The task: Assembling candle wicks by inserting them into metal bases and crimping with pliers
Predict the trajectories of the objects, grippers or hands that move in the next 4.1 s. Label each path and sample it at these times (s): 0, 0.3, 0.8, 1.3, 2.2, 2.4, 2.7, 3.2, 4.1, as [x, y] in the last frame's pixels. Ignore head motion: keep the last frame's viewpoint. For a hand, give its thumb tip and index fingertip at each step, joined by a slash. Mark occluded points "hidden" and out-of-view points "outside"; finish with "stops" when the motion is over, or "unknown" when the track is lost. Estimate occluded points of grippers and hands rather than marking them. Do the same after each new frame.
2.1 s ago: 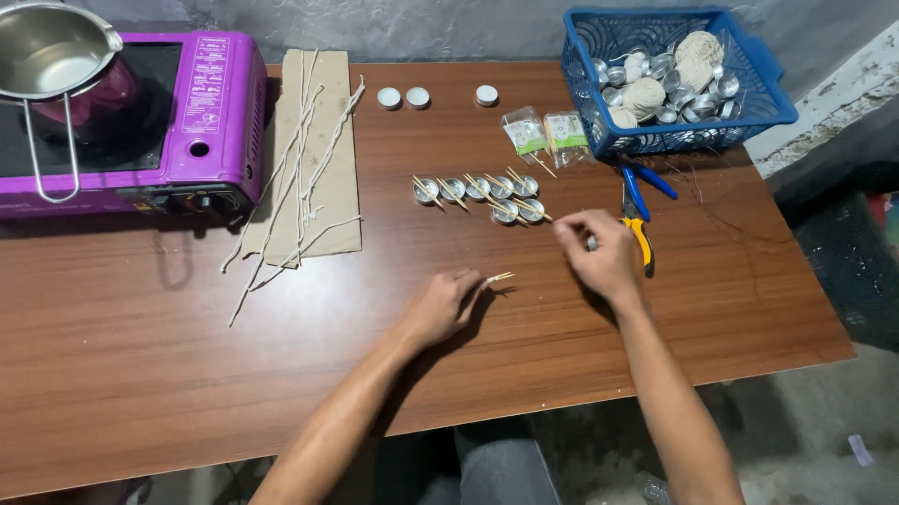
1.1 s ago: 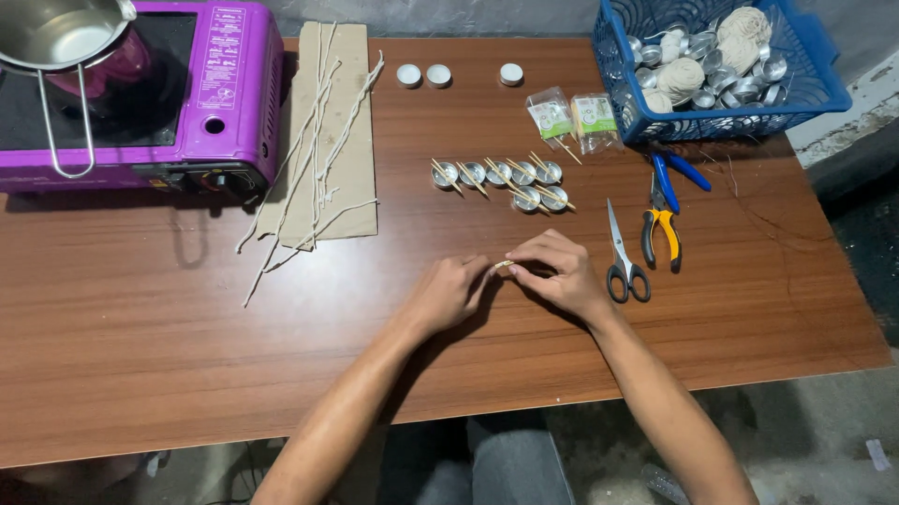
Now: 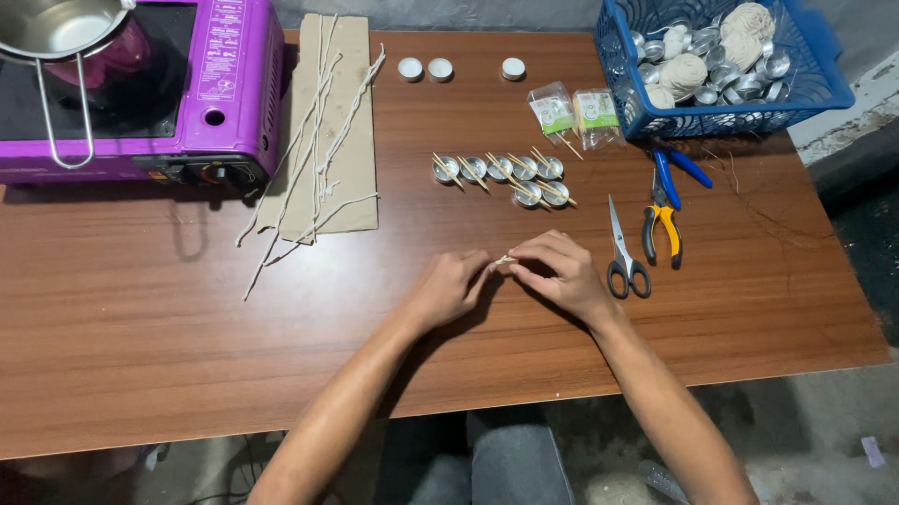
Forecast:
left hand: [492, 269]/[484, 277] [493, 268]/[485, 278] [494, 270]/[489, 279] [489, 269]/[495, 284] [496, 279]/[501, 269] [484, 282]/[497, 258] [483, 277]/[497, 259] [488, 284]/[498, 278] [488, 290]/[499, 286]
right hand: [509, 265]/[509, 257] [515, 266]/[512, 265] [512, 267]/[508, 263] [509, 271]/[506, 264] [513, 270]/[511, 267] [514, 269]/[510, 263] [514, 268]/[512, 262] [515, 271]/[510, 265] [682, 205]/[693, 200]

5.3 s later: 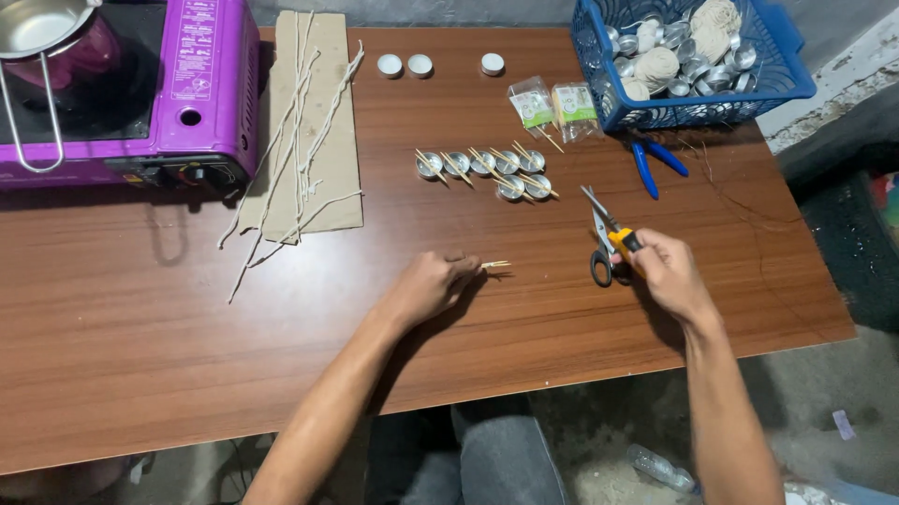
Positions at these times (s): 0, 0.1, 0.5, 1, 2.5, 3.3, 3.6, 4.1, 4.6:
yellow and black needle-nose pliers: [620, 237] [602, 244] [560, 258] [554, 265] stops
left hand: [472, 278]/[476, 278] [471, 279]/[478, 278] [471, 282]/[480, 278] [474, 283]/[484, 278] [478, 285]/[492, 282] [479, 281]/[492, 277] [479, 282]/[491, 278] [481, 279]/[491, 278] [487, 281]/[499, 275]
right hand: [628, 253]/[624, 269] [607, 262]/[596, 279] [552, 278]/[576, 271] [545, 285]/[569, 281] [542, 291]/[554, 257] [544, 289]/[551, 255] [547, 289]/[552, 254] stops

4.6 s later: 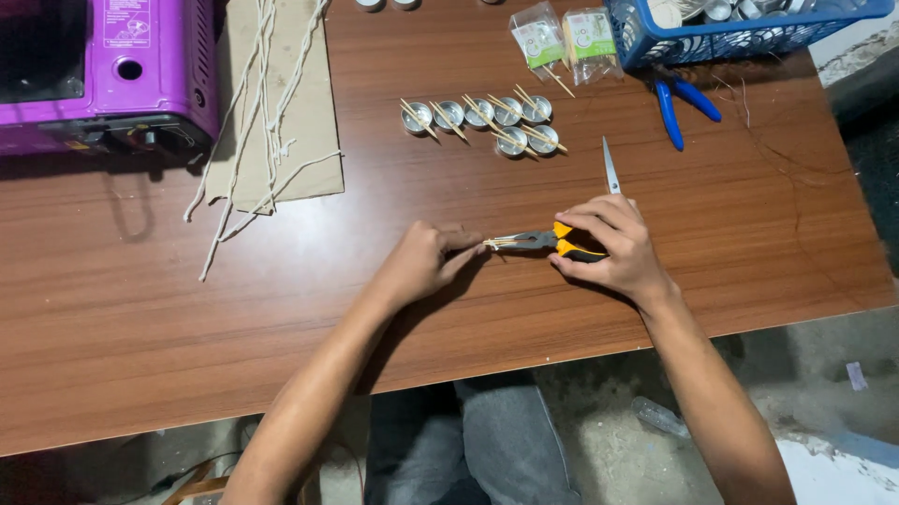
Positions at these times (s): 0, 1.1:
right hand: [550, 253]/[558, 220] [532, 249]/[534, 217]

